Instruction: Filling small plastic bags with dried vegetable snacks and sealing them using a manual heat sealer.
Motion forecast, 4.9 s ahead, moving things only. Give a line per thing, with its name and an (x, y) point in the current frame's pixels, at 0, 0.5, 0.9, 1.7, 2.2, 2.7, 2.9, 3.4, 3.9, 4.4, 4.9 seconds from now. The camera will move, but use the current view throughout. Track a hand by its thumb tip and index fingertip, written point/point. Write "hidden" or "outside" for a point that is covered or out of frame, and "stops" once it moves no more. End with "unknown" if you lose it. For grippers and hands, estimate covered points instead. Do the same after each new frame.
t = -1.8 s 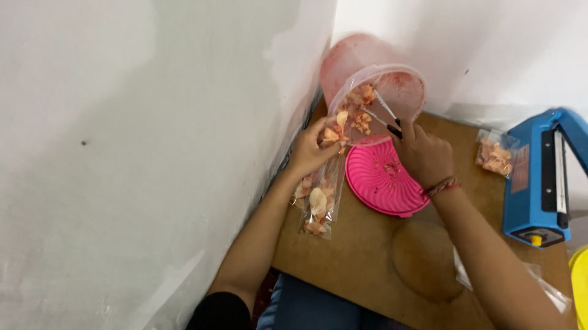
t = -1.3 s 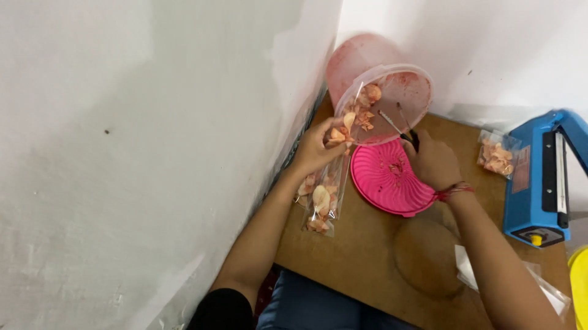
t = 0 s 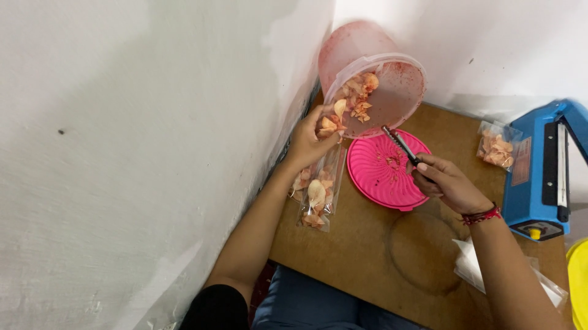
metal tongs with black handles: (407, 151) (420, 143) (434, 130) (430, 155) (425, 157) (399, 148) (381, 132) (376, 120) (371, 107) (436, 110) (454, 146)
small clear bag of chips: (334, 119) (337, 120) (341, 126) (375, 138) (368, 136) (331, 123) (331, 124) (323, 121) (327, 123) (350, 136) (372, 163)
orange dried chip pieces: hidden hidden hidden hidden hidden hidden hidden hidden hidden (409, 91) (417, 124)
left hand: (339, 133)/(337, 108) (344, 132)/(341, 120) (356, 139)/(345, 118) (383, 151)/(372, 139) (376, 147)/(364, 139) (335, 119)/(332, 111) (333, 122)/(329, 121) (322, 119)/(319, 118) (326, 118)/(324, 119) (358, 148)/(351, 131) (375, 176)/(375, 160)
right hand: (417, 165)/(411, 173) (410, 156)/(420, 154) (429, 142)/(438, 140) (423, 167)/(433, 163) (421, 170)/(425, 168) (397, 156)/(408, 151) (374, 136)/(393, 127) (357, 117)/(369, 127) (369, 110)/(381, 117) (444, 116)/(448, 123) (464, 154)/(461, 148)

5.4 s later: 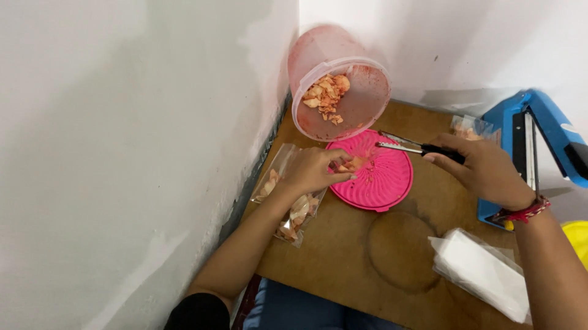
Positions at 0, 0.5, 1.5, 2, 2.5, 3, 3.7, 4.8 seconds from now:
metal tongs with black handles: (420, 148) (390, 129) hidden hidden hidden hidden (392, 114) (381, 131)
small clear bag of chips: (350, 163) (319, 138) (302, 129) (305, 131) (307, 131) (306, 130) (320, 148) (328, 148)
orange dried chip pieces: (358, 161) (326, 134) hidden hidden hidden hidden hidden hidden
pale orange dried chip pieces: hidden hidden hidden hidden hidden hidden (373, 96) (331, 139)
left hand: (352, 179)/(351, 162) (327, 151)/(321, 135) (307, 133)/(304, 127) (311, 137)/(305, 129) (312, 139)/(308, 129) (310, 138)/(305, 128) (325, 165)/(319, 147) (333, 170)/(334, 154)
right hand: (430, 158)/(429, 152) (390, 138)/(404, 135) (342, 113)/(352, 117) (338, 116)/(342, 109) (347, 112)/(346, 109) (348, 108)/(347, 105) (418, 124)/(414, 118) (406, 140)/(399, 127)

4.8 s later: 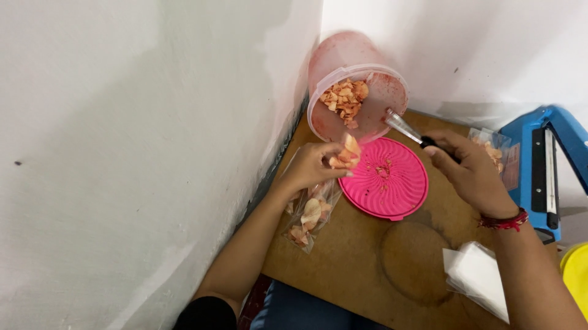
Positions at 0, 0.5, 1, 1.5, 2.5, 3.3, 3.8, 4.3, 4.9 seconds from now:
metal tongs with black handles: (419, 138) (404, 181) (426, 190) stops
small clear bag of chips: (347, 154) (326, 134) (391, 178) (429, 201) (422, 214) (421, 202) (419, 194) (416, 190) (421, 195)
left hand: (351, 176)/(353, 159) (342, 150)/(332, 131) (403, 203)/(402, 176) (432, 181)/(437, 166) (407, 175)/(423, 173) (425, 195)/(425, 182) (419, 189)/(419, 183) (416, 186)/(416, 180) (424, 192)/(423, 186)
right hand: (428, 149)/(421, 137) (408, 192)/(419, 184) (432, 179)/(418, 164) (454, 183)/(447, 177) (454, 194)/(446, 187) (449, 188)/(451, 175) (447, 186)/(450, 173) (496, 177)/(489, 171) (530, 173)/(512, 164)

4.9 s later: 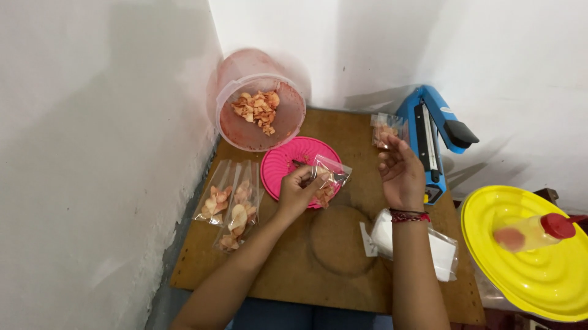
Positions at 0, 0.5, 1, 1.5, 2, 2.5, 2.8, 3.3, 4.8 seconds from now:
small clear bag of chips: (327, 181) (355, 200) (362, 204) (358, 209) (361, 212) (357, 198) (353, 182) (352, 181) (349, 191)
left hand: (328, 177)/(327, 172) (358, 207)/(357, 158) (364, 212)/(362, 157) (366, 212)/(363, 153) (367, 217)/(366, 160) (359, 200)/(358, 179) (354, 183)/(348, 176) (353, 182)/(346, 180) (351, 188)/(348, 188)
right hand: (403, 142)/(390, 138) (372, 157)/(366, 147) (371, 159)/(368, 149) (364, 162)/(365, 151) (383, 152)/(387, 144) (422, 141)/(401, 140) (370, 167)/(369, 157) (366, 169)/(366, 163) (361, 161)/(374, 185)

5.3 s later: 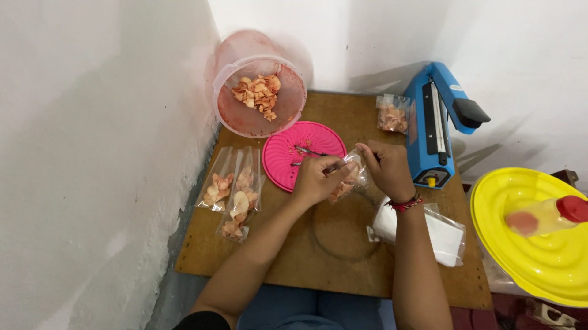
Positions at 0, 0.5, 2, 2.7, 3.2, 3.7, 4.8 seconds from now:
small clear bag of chips: (348, 177) (348, 177) (396, 123) (408, 117) stops
left hand: (350, 168)/(348, 170) (347, 168)/(347, 173) (406, 111)/(383, 123) (428, 104)/(406, 106) (428, 106)/(411, 113) stops
right hand: (359, 143)/(374, 165) (359, 144)/(371, 166) (475, 62)/(477, 58) (441, 93)/(439, 104) (439, 105)/(445, 91) (426, 116)/(438, 96) (421, 115)/(440, 95)

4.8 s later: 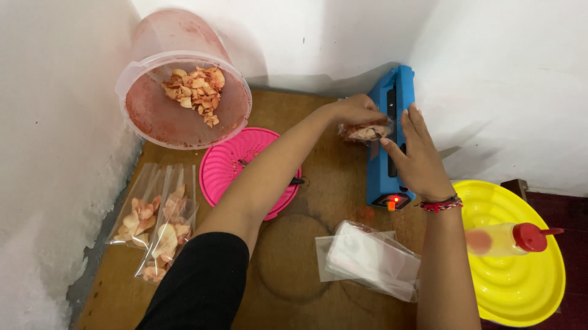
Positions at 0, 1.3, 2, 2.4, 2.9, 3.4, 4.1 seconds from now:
small clear bag of chips: (367, 131) (374, 135) (321, 143) (278, 180) (267, 184) (282, 173) (342, 147)
blue manual heat sealer: (391, 138) (399, 139) (385, 148) stops
left hand: (387, 121)/(375, 130) (390, 120)/(370, 132) (312, 141)/(312, 136) (273, 175)/(273, 170) (261, 177)/(262, 173) (245, 173)/(263, 161) (152, 223)/(121, 195)
right hand: (382, 137)/(404, 112) (405, 106)/(417, 96) (351, 130)/(346, 125) (318, 174)/(316, 165) (298, 178)/(300, 171) (313, 147)/(305, 148) (373, 110)/(372, 114)

